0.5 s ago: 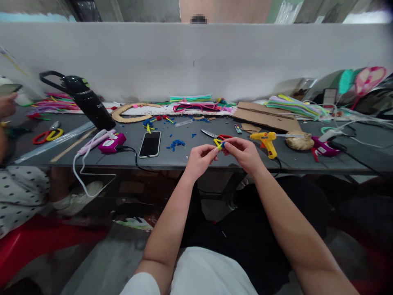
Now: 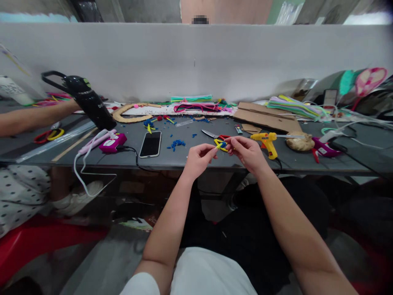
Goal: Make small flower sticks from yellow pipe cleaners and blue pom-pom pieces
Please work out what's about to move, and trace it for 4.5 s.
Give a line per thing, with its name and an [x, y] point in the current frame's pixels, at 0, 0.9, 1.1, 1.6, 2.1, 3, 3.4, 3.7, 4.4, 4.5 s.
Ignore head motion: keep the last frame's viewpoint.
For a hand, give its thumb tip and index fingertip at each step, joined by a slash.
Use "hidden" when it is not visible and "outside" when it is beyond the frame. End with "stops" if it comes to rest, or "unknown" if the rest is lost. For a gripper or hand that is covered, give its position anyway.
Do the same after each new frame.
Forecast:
yellow pipe cleaner stick with blue tip: [220, 146] [160, 145] [161, 144] [164, 143] [191, 132] [212, 138] [214, 141] [215, 142] [218, 145] [219, 145]
left hand: [220, 150]/[219, 150] [161, 148]/[160, 149] [163, 147]/[162, 148] [166, 146]/[165, 147] [193, 136]/[192, 139] [215, 142]/[213, 144] [217, 144]/[214, 145] [219, 144]/[214, 145] [222, 149]/[216, 148] [222, 149]/[216, 147]
right hand: [232, 141]/[225, 141] [182, 144]/[182, 141] [185, 139]/[185, 141] [185, 139]/[186, 141] [209, 148]/[212, 150] [220, 148]/[217, 147] [220, 145]/[221, 145] [219, 145]/[218, 145] [221, 149]/[219, 152] [222, 149]/[221, 151]

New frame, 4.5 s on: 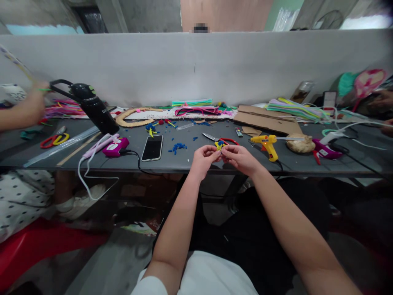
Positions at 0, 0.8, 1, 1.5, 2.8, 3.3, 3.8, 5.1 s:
yellow pipe cleaner stick with blue tip: [219, 148] [215, 145] [213, 146] [212, 145] [214, 147] [215, 147] [215, 147] [209, 145]
yellow hot glue gun: [267, 143] [265, 139] [264, 138] [244, 147] [243, 148] [243, 148] [244, 147] [259, 142]
left hand: [222, 152]/[217, 150] [218, 149]/[215, 149] [216, 150]/[214, 149] [214, 150]/[213, 150] [216, 152]/[216, 150] [217, 152]/[216, 150] [217, 151]/[216, 150] [211, 149]/[211, 148]

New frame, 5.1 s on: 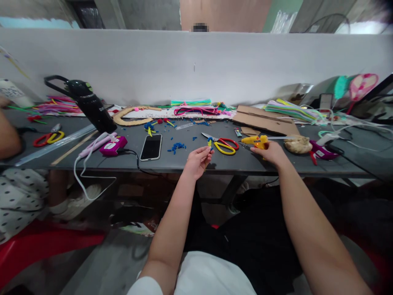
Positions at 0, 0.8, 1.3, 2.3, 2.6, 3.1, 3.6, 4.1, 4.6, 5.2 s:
yellow pipe cleaner stick with blue tip: [209, 144] [219, 147] [225, 151] [227, 152] [227, 153] [227, 154] [227, 153] [228, 153] stops
left hand: [211, 148]/[211, 148] [223, 150]/[219, 151] [226, 154]/[221, 154] [228, 155]/[227, 156] [228, 157]/[227, 158] [228, 158]/[228, 157] [227, 157]/[227, 156] [228, 158]/[229, 156] [230, 158]/[229, 157] [232, 159]/[230, 158]
right hand: [251, 149]/[258, 148] [234, 154]/[232, 152] [227, 158]/[227, 157] [234, 154]/[234, 154] [232, 154]/[233, 154] [232, 154]/[232, 154] [232, 153]/[233, 154] [233, 153]/[234, 154] [235, 151]/[237, 153] [234, 153]/[232, 151]

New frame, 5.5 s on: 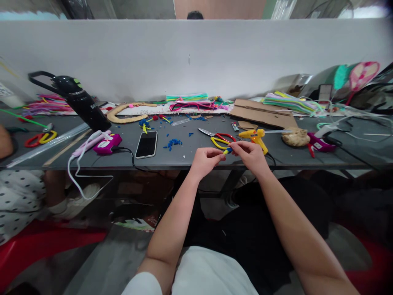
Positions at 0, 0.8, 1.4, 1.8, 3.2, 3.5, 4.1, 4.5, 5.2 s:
yellow pipe cleaner stick with blue tip: [227, 152] [225, 151] [225, 152] [225, 153] [220, 148] [221, 150] stops
left hand: [226, 156]/[226, 155] [224, 156]/[223, 154] [224, 157]/[225, 156] [224, 157]/[225, 156] [219, 151]/[222, 151] [220, 152]/[224, 152] stops
right hand: [232, 145]/[229, 147] [232, 154]/[228, 145] [231, 151]/[228, 151] [232, 154]/[228, 151] [230, 155]/[225, 147] [230, 155]/[226, 148] [228, 155]/[224, 150] stops

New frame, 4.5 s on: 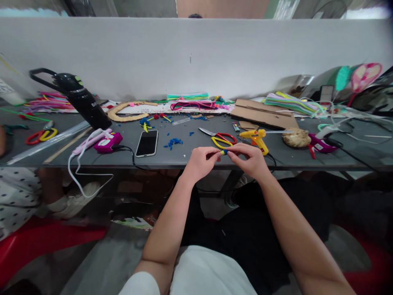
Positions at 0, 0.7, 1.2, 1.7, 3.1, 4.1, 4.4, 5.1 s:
yellow pipe cleaner stick with blue tip: [223, 152] [221, 151] [222, 152] [216, 151] [166, 132] [197, 126] [198, 120] [206, 117]
left hand: [222, 154]/[226, 156] [221, 154]/[223, 152] [221, 154]/[224, 154] [215, 152]/[217, 153] [166, 133]/[170, 135] [201, 129]/[200, 136] [200, 124]/[199, 130] [205, 121]/[200, 126]
right hand: [229, 154]/[224, 150] [227, 155]/[223, 148] [227, 155]/[225, 151] [226, 148]/[224, 147] [181, 141]/[183, 143] [203, 130]/[204, 122] [204, 123]/[202, 117] [209, 117]/[208, 122]

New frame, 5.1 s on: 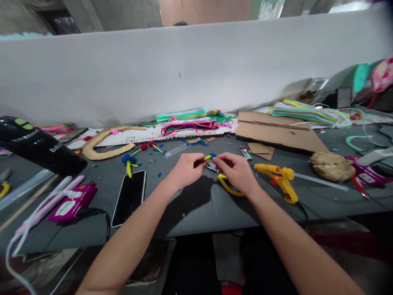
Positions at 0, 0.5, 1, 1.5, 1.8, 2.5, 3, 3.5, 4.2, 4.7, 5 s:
yellow pipe cleaner stick with blue tip: [209, 157] [204, 158] [183, 144] [190, 148] [201, 153] [209, 158] [205, 158] stops
yellow hot glue gun: [280, 178] [280, 178] [280, 178] [280, 178] [280, 178] [280, 178] [259, 171] [236, 169] [236, 169] [237, 168] [239, 167]
left hand: [208, 163]/[202, 170] [203, 163]/[198, 170] [188, 149]/[184, 154] [195, 152]/[194, 159] [206, 158]/[204, 165] [211, 163]/[208, 171] stops
right hand: [214, 160]/[213, 164] [211, 161]/[212, 167] [235, 151]/[238, 160] [219, 164]/[223, 170] [217, 171]/[222, 179] [288, 195]/[299, 198] [244, 174]/[244, 179] [228, 175]/[226, 175] [230, 175]/[224, 173] [230, 174]/[225, 171] [232, 173]/[228, 171]

